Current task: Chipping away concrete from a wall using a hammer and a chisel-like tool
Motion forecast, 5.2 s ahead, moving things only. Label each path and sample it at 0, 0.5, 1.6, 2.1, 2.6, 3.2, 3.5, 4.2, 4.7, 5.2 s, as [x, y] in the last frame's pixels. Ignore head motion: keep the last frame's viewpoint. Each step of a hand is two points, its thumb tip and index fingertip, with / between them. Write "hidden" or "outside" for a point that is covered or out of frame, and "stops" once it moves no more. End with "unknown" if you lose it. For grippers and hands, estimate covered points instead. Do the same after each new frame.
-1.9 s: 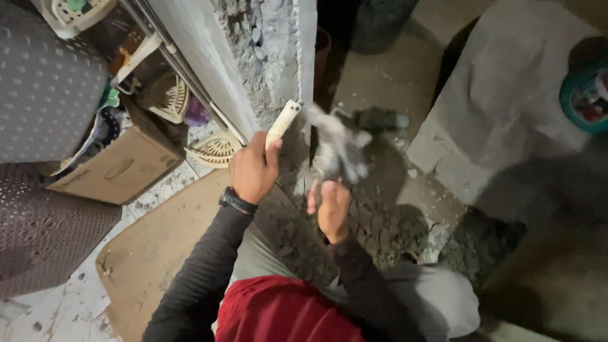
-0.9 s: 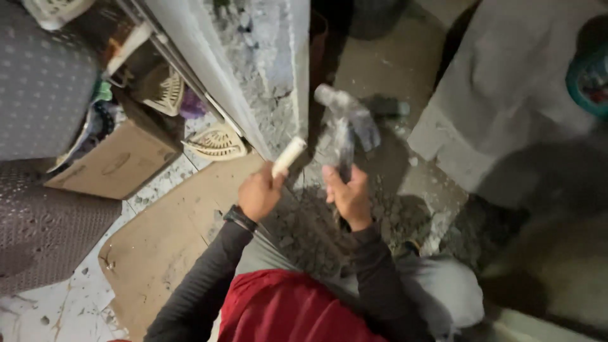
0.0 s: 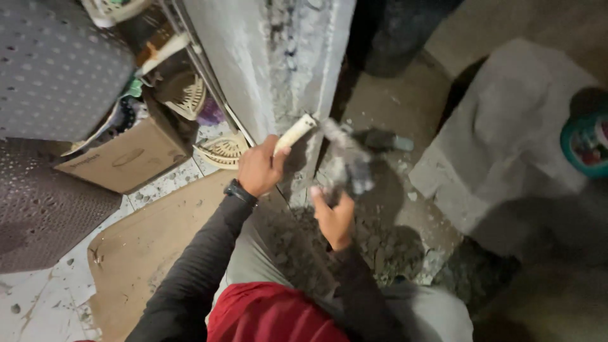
claw hammer: [337, 171] [331, 183] [329, 174] [330, 163] [321, 172] [369, 154] [385, 158] [366, 195] [338, 160] [339, 159]
white-handled chisel tool with nail tip: [294, 135] [291, 137] [289, 129] [287, 126] [289, 130] [312, 151] [323, 159] [307, 126] [302, 122] [299, 123]
left hand: [285, 147]/[276, 149] [283, 148]/[273, 151] [284, 146]/[274, 149] [283, 144]/[273, 149] [285, 143]/[277, 151] [312, 154]/[324, 170] [320, 174]/[316, 171] [305, 138]/[291, 146] [300, 135]/[287, 145] [300, 131]/[291, 142]
right hand: [315, 185]/[320, 198] [310, 184]/[321, 191] [312, 184]/[317, 186] [319, 180]/[319, 190] [307, 190]/[308, 197] [342, 177]/[343, 191] [358, 176]/[359, 186] [326, 180]/[326, 188] [318, 172]/[313, 194] [310, 176]/[313, 188]

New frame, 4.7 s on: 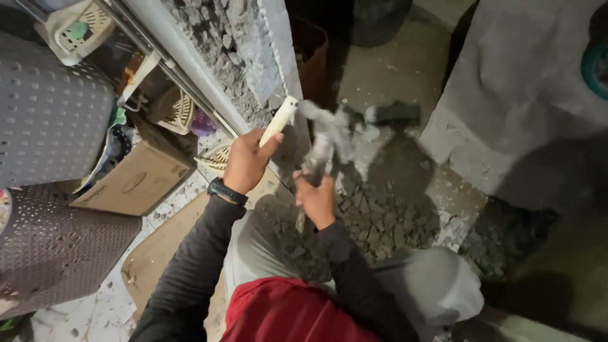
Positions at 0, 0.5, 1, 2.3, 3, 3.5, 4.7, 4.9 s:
claw hammer: [320, 152] [323, 150] [341, 153] [326, 148] [429, 189] [395, 170] [396, 209] [342, 153]
right hand: [302, 169]/[302, 192] [297, 174]/[302, 185] [311, 179]/[313, 202] [311, 172]/[310, 191] [354, 180]/[352, 190] [333, 173]/[335, 185] [326, 188]/[324, 189] [315, 173]/[318, 190]

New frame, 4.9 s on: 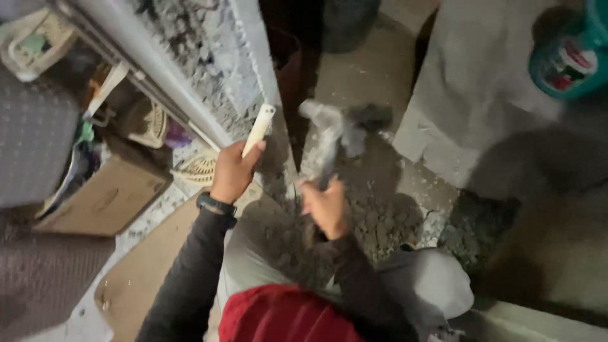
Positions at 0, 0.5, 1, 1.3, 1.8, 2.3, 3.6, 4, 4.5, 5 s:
claw hammer: [327, 155] [321, 155] [319, 145] [307, 152] [331, 154] [365, 150] [310, 118] [311, 121] [314, 133] [349, 157]
white-handled chisel tool with nail tip: [258, 130] [265, 130] [262, 121] [263, 127] [255, 134] [257, 136] [265, 123] [262, 121] [270, 144] [294, 227]
left hand: [261, 138]/[252, 155] [268, 139]/[258, 155] [264, 134]/[254, 153] [265, 141]/[256, 160] [261, 147]/[250, 151] [258, 149]/[252, 165] [269, 136]/[278, 153] [268, 137]/[276, 154] [273, 151]/[278, 168] [296, 246]/[290, 241]
right hand: [301, 176]/[306, 193] [305, 178]/[308, 192] [301, 176]/[305, 195] [300, 171]/[297, 188] [313, 178]/[319, 178] [345, 165]/[347, 159] [322, 139]/[310, 164] [324, 137]/[320, 170] [317, 146]/[319, 177] [338, 177]/[341, 178]

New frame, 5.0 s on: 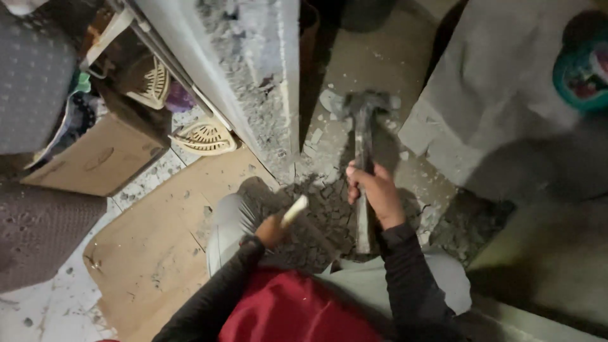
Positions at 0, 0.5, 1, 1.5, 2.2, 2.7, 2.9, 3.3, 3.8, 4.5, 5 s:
claw hammer: [364, 150] [362, 176] [349, 189] [369, 146] [375, 150] [322, 130] [360, 132] [373, 132] [355, 137] [353, 140] [343, 160]
white-handled chisel tool with nail tip: [293, 212] [293, 233] [298, 203] [274, 101] [271, 101] [269, 102] [267, 100] [267, 101] [269, 102] [269, 108] [266, 114]
left hand: [292, 231]/[287, 225] [289, 242]/[282, 236] [300, 219]/[290, 215] [278, 126]/[270, 119] [267, 122]/[270, 126] [268, 122]/[270, 130] [266, 122]/[269, 127] [264, 122]/[266, 132] [266, 122]/[266, 135] [266, 130]/[266, 129] [264, 132]/[258, 123]
right hand: [349, 169]/[352, 171] [365, 160]/[368, 167] [348, 170]/[347, 173] [351, 163]/[352, 172] [366, 167]/[324, 173] [319, 148]/[302, 179] [350, 155]/[312, 175] [360, 152]/[320, 168] [339, 150]/[318, 153] [350, 156]/[328, 179] [347, 180]/[321, 192]

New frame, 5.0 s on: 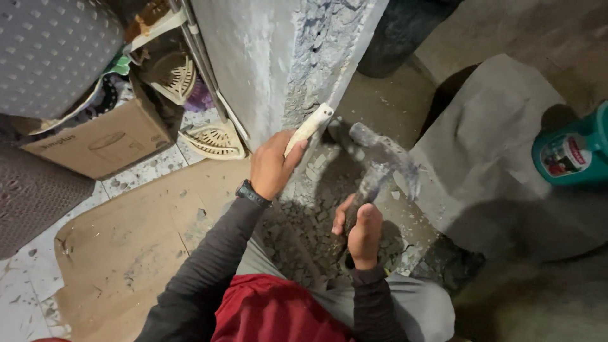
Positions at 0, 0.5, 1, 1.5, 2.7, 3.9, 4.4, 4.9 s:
claw hammer: [371, 185] [362, 159] [397, 186] [403, 189] [379, 182] [358, 142] [354, 143] [386, 152]
white-handled chisel tool with nail tip: [310, 127] [312, 126] [309, 124] [309, 123] [326, 125] [326, 109] [327, 105] [329, 111]
left hand: [305, 143]/[298, 134] [303, 141]/[301, 138] [304, 141]/[298, 134] [304, 140]/[296, 143] [324, 148]/[316, 134] [322, 121]/[315, 132] stops
right hand: [374, 204]/[342, 210] [362, 179]/[341, 195] [382, 196]/[351, 194] [379, 182]/[352, 191] [361, 185]/[363, 193] [370, 157]/[339, 166] [353, 151]/[329, 167] [385, 159]/[349, 172]

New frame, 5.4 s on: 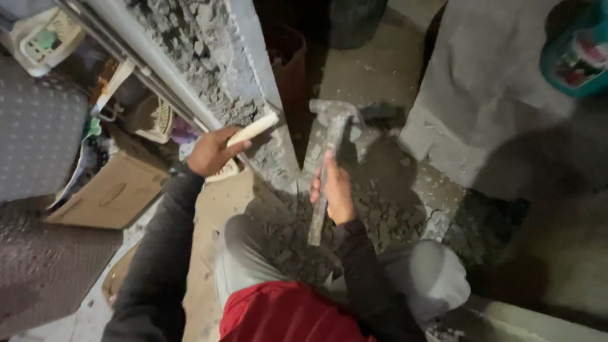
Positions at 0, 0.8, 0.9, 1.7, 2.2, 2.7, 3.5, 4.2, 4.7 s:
claw hammer: [333, 147] [340, 161] [335, 160] [348, 201] [352, 192] [370, 185] [323, 156] [360, 216] [369, 218]
white-handled chisel tool with nail tip: [252, 130] [264, 127] [265, 127] [263, 131] stops
left hand: [246, 147]/[248, 139] [260, 147]/[257, 146] [261, 147]/[256, 148] [258, 148]/[255, 146] [258, 150]/[256, 149] stops
right hand: [329, 154]/[317, 176] [333, 173]/[321, 185] [331, 174]/[318, 186] [323, 204]/[308, 200] [316, 206]/[319, 190] [362, 208]/[333, 193] [318, 170]/[312, 193] [343, 212]/[317, 200] [321, 213]/[316, 193]

